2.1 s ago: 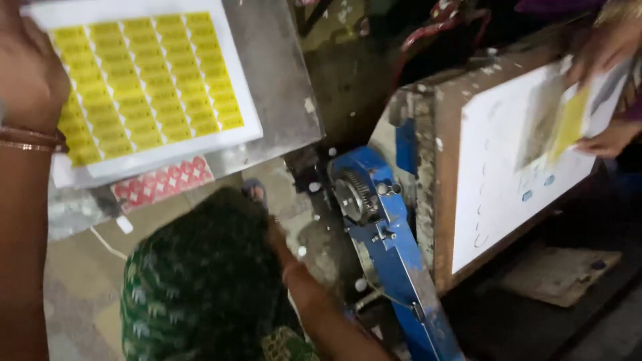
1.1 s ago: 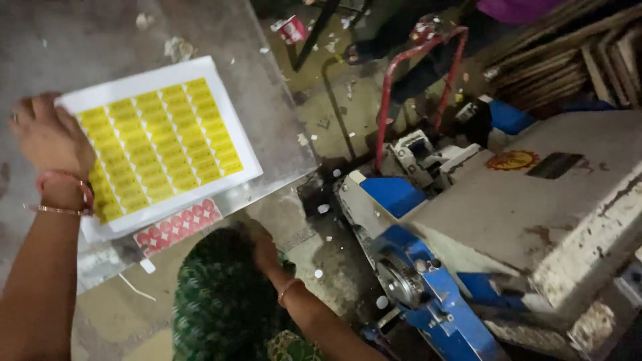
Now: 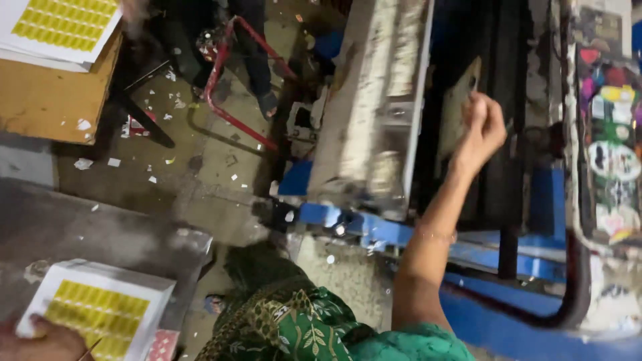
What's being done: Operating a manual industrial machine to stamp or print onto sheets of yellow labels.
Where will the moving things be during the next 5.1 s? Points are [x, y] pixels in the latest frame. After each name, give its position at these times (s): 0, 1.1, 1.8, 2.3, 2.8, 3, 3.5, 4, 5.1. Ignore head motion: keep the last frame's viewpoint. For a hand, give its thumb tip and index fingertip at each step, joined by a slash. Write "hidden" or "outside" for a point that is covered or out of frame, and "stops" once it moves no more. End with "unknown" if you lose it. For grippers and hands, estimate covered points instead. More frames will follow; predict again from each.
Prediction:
yellow label sheet: hidden [89, 316] [127, 299] [83, 330] [83, 330] [83, 330] [83, 330] hidden hidden
yellow label sheet: [65, 18] [65, 18] hidden hidden [331, 67] [194, 132] [126, 268] [122, 277] [77, 346]
yellow label sheet: hidden outside outside outside outside outside outside hidden [377, 79]
left hand: [29, 315]/[13, 316] outside [49, 351]/[40, 347] [169, 249]/[152, 235] [178, 242]/[165, 230] [194, 245]/[174, 235] [45, 326]/[48, 327] [15, 329]/[17, 322] [156, 256]/[144, 245]
right hand: [478, 101]/[465, 102] [124, 330]/[96, 324] [172, 296]/[149, 264] [390, 147]/[383, 157] [310, 113]/[332, 96] [239, 196]/[230, 159] [130, 331]/[98, 329] [154, 304]/[111, 276] [408, 105]/[404, 101]

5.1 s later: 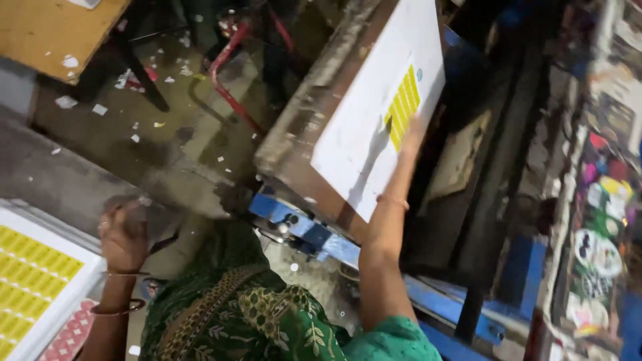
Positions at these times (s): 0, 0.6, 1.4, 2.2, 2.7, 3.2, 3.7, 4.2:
yellow label sheet: [403, 105] [129, 160] [14, 285] outside outside outside hidden hidden
yellow label sheet: outside outside hidden hidden [343, 101] [90, 167] outside outside
left hand: [139, 218]/[130, 205] [139, 222]/[123, 208] outside [110, 221]/[91, 208] [133, 227]/[123, 214] [103, 233]/[90, 225] outside outside
right hand: [424, 138]/[421, 134] [144, 200]/[134, 196] [101, 280]/[69, 236] [338, 178]/[326, 183] [303, 122]/[333, 112] [102, 240]/[70, 230] [49, 303]/[23, 282] [101, 266]/[94, 228]

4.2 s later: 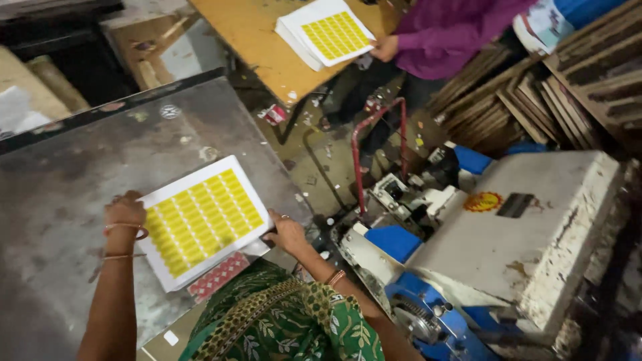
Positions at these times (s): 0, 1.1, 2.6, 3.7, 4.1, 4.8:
yellow label sheet: [204, 221] [219, 218] hidden hidden hidden hidden
yellow label sheet: hidden [416, 152] [198, 223] [183, 231] [183, 231] hidden
yellow label sheet: [336, 34] [336, 34] hidden [372, 153] [306, 181] [191, 226]
left hand: [147, 202]/[145, 193] [316, 226]/[315, 209] [138, 205]/[135, 198] [289, 215]/[285, 200] [266, 205]/[255, 193] [126, 206]/[113, 196]
right hand: [269, 238]/[278, 209] [387, 198]/[411, 179] [261, 244]/[267, 209] [364, 208]/[380, 178] [278, 232]/[272, 215] [249, 248]/[252, 208]

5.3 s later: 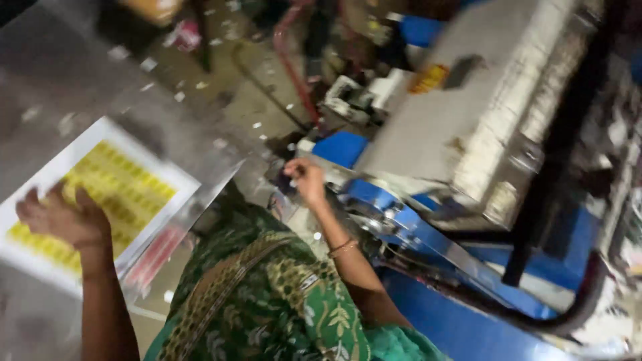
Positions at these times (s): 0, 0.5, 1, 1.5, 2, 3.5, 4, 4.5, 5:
yellow label sheet: hidden [467, 64] [268, 68] [73, 208] [101, 208] [88, 214] hidden hidden hidden
yellow label sheet: outside outside outside hidden hidden [271, 69] [86, 212] [104, 210] [84, 220]
left hand: [81, 198]/[65, 191] [193, 168]/[188, 162] [244, 165]/[234, 150] [36, 211]/[31, 223] [60, 202]/[53, 192] [242, 164]/[230, 146] [26, 219]/[21, 226] [41, 212]/[36, 203] [179, 166]/[164, 148]
right hand: [294, 172]/[291, 163] [449, 85]/[439, 87] [266, 118]/[265, 110] [165, 211]/[145, 191] [191, 201]/[187, 163] [261, 120]/[260, 115] [161, 215]/[142, 195] [185, 204]/[177, 165] [336, 152]/[330, 156]

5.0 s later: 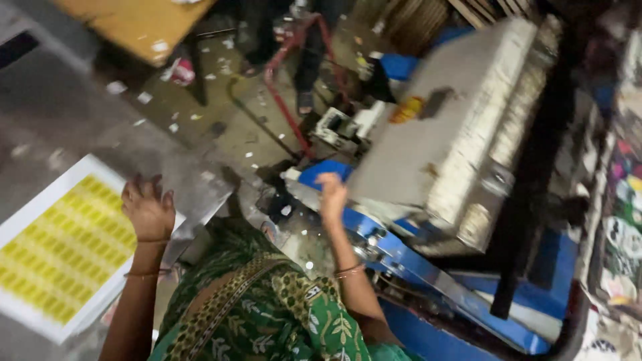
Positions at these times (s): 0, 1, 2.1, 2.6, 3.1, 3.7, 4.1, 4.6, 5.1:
yellow label sheet: hidden [238, 111] [112, 235] [64, 251] [64, 251] [64, 251] hidden hidden hidden
yellow label sheet: outside outside hidden hidden [339, 85] [125, 183] [45, 257] [75, 248] [60, 250]
left hand: [168, 193]/[154, 175] [233, 196]/[216, 178] [17, 248]/[9, 241] [194, 196]/[182, 177] [206, 203]/[198, 184] [94, 203]/[104, 217] outside [5, 242]/[2, 244] [207, 198]/[197, 181]
right hand: [325, 178]/[319, 182] [242, 157]/[242, 150] [173, 242]/[160, 204] [432, 176]/[439, 169] [326, 128]/[351, 111] [133, 239]/[98, 224] [120, 259]/[96, 230] [179, 238]/[162, 198] [482, 156]/[463, 158]

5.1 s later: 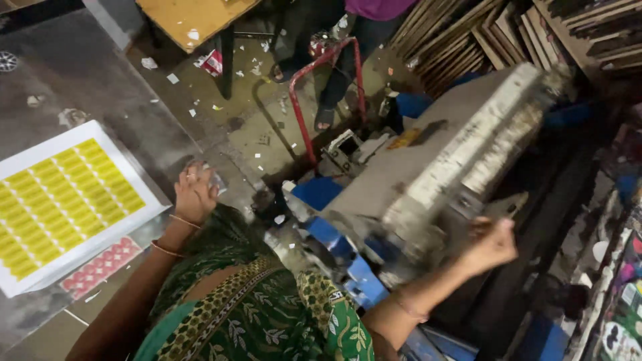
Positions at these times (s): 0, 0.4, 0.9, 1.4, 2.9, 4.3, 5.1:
yellow label sheet: hidden [410, 129] [221, 121] [49, 206] [96, 199] hidden hidden
yellow label sheet: outside outside outside hidden [388, 132] [59, 201] [90, 194]
left hand: [217, 187]/[212, 169] [231, 185]/[228, 169] [216, 177]/[192, 152] outside [206, 195]/[204, 173] [0, 182]/[6, 173] [200, 176]/[197, 158]
right hand: [498, 213]/[478, 209] [370, 143]/[397, 141] [201, 171]/[195, 166] [134, 227]/[120, 197] [359, 141]/[388, 137] [158, 213]/[157, 175] [496, 205]/[481, 200]

